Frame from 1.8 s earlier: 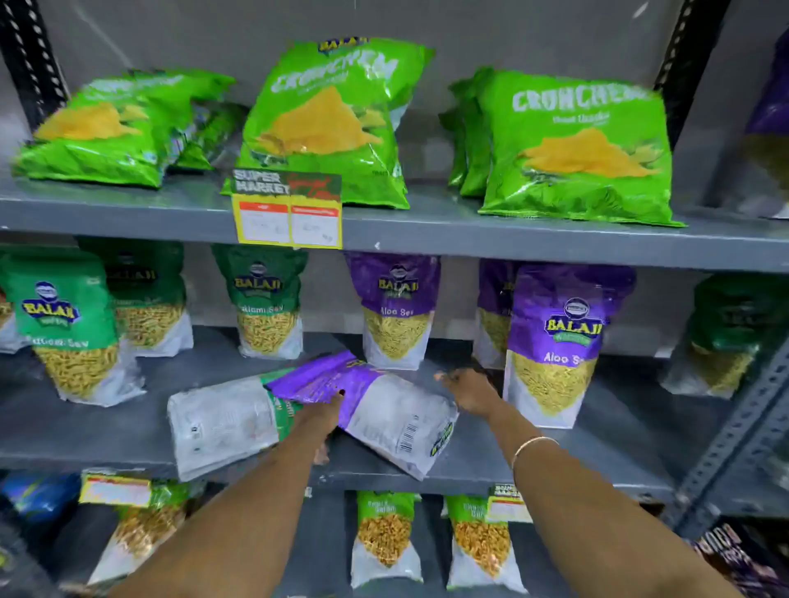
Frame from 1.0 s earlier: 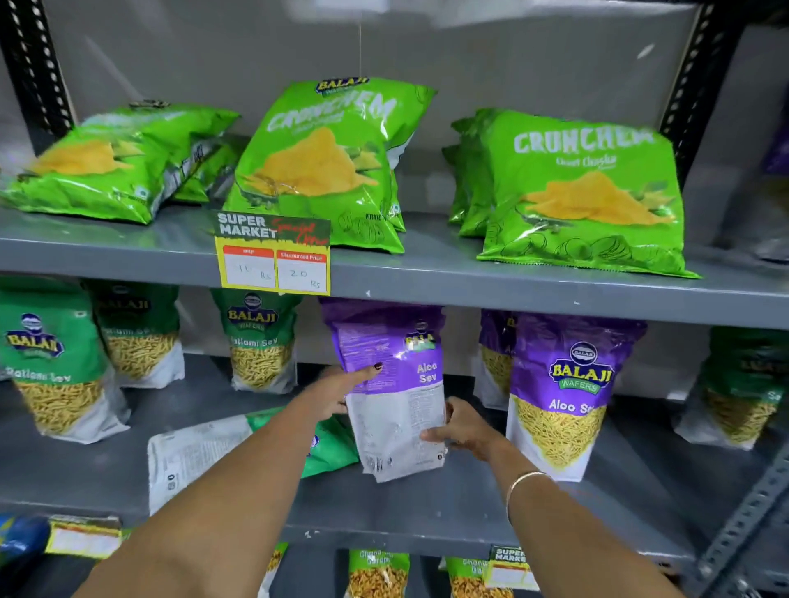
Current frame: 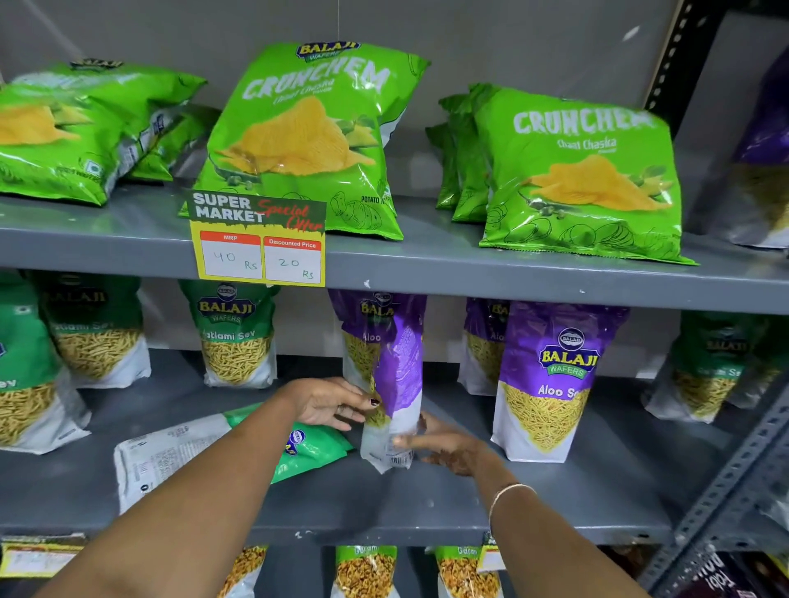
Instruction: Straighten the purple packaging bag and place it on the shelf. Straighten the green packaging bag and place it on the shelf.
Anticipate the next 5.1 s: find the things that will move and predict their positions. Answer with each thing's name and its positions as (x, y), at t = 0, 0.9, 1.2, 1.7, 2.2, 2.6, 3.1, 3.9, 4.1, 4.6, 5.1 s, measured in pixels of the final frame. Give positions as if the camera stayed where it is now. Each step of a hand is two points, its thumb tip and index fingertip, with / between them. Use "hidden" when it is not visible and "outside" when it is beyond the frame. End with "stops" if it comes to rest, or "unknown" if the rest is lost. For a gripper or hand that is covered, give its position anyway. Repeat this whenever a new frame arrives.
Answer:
green Ratlami Sev pouch: (222, 451) (222, 451) (222, 451) (249, 454) (202, 462) (175, 399) (191, 365) (198, 373) (207, 373) (222, 370) (217, 365)
left hand: (371, 410)/(379, 407) (375, 400)/(361, 378) (369, 404)/(358, 386) (280, 403)/(260, 390) (181, 435)/(170, 449) (150, 425)/(156, 411) (175, 421)/(174, 392) (174, 407)/(187, 398) (183, 393)/(185, 385) (198, 399)/(200, 383) (197, 403)/(191, 385)
right hand: (390, 447)/(386, 422) (428, 428)/(436, 411) (417, 433)/(414, 410) (386, 458)/(401, 466) (286, 434)/(277, 437) (242, 352)/(250, 335) (232, 398)/(253, 381) (179, 447)/(230, 411) (205, 448)/(237, 409) (241, 423)/(268, 389) (229, 416)/(244, 398)

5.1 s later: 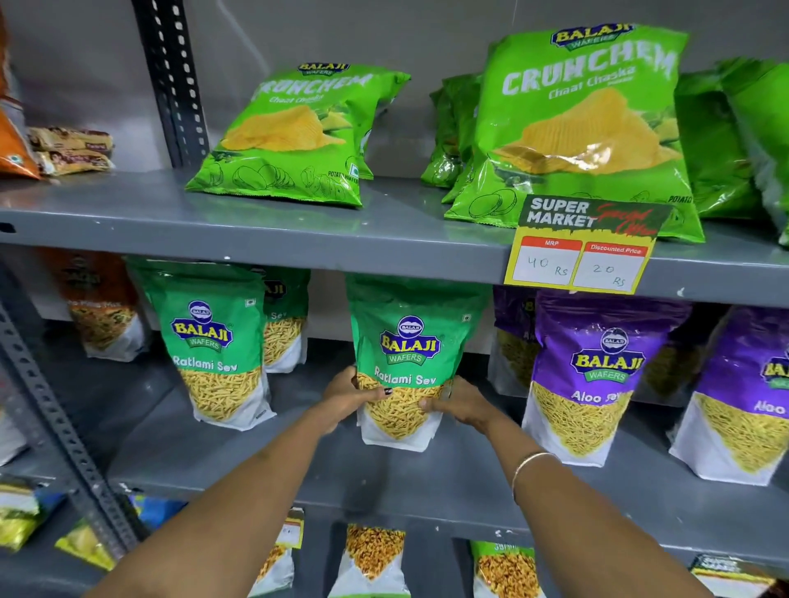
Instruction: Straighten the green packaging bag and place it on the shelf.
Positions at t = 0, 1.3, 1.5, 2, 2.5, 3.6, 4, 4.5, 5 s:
green Ratlami Sev pouch: (408, 360) (406, 358) (406, 358) (406, 358) (406, 358) (400, 387) (396, 399) (398, 400) (374, 404)
green Ratlami Sev pouch: (210, 345) (211, 373) (203, 382) (198, 387) (180, 389) stops
left hand: (385, 395)/(370, 376) (185, 437)/(183, 408) (176, 449)/(177, 411) (164, 461)/(175, 420) (192, 497)/(152, 518) (371, 452)/(349, 436) (363, 467)/(340, 450) (363, 466)/(332, 437) (525, 454)/(495, 394)
right hand: (418, 410)/(422, 392) (204, 443)/(250, 403) (199, 456)/(243, 416) (194, 465)/(237, 419) (314, 456)/(366, 430) (401, 464)/(438, 433) (396, 483)/(434, 446) (402, 484)/(442, 448) (572, 451)/(617, 431)

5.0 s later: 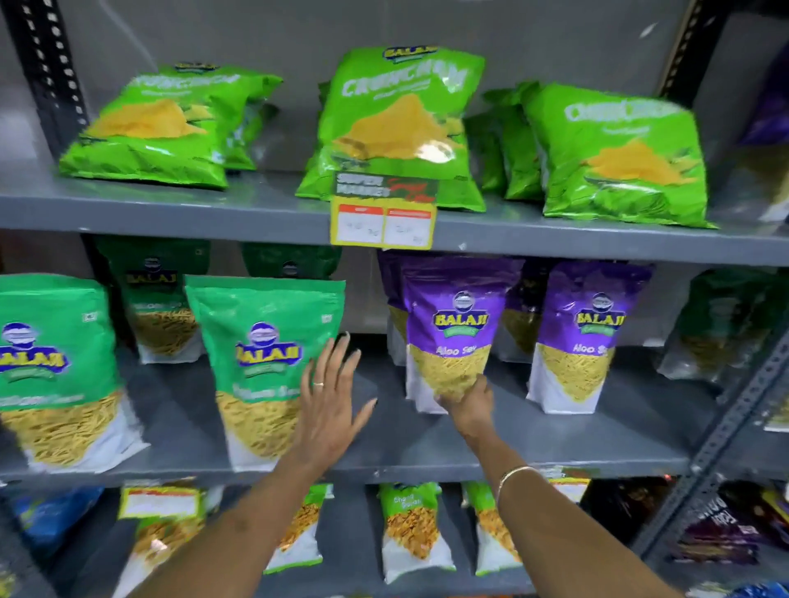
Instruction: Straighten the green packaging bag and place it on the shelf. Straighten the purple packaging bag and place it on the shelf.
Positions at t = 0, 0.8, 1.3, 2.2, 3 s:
purple Aloo Sev pouch: (454, 333) (453, 355) (460, 369) stops
left hand: (383, 397)/(360, 351) (447, 409)/(423, 392) (452, 425)/(419, 411) (541, 415)/(519, 357) (573, 386)/(548, 375)
right hand: (437, 398)/(476, 380) (459, 421)/(466, 396) (469, 443)/(468, 414) (557, 411)/(593, 387) (595, 391)/(588, 372)

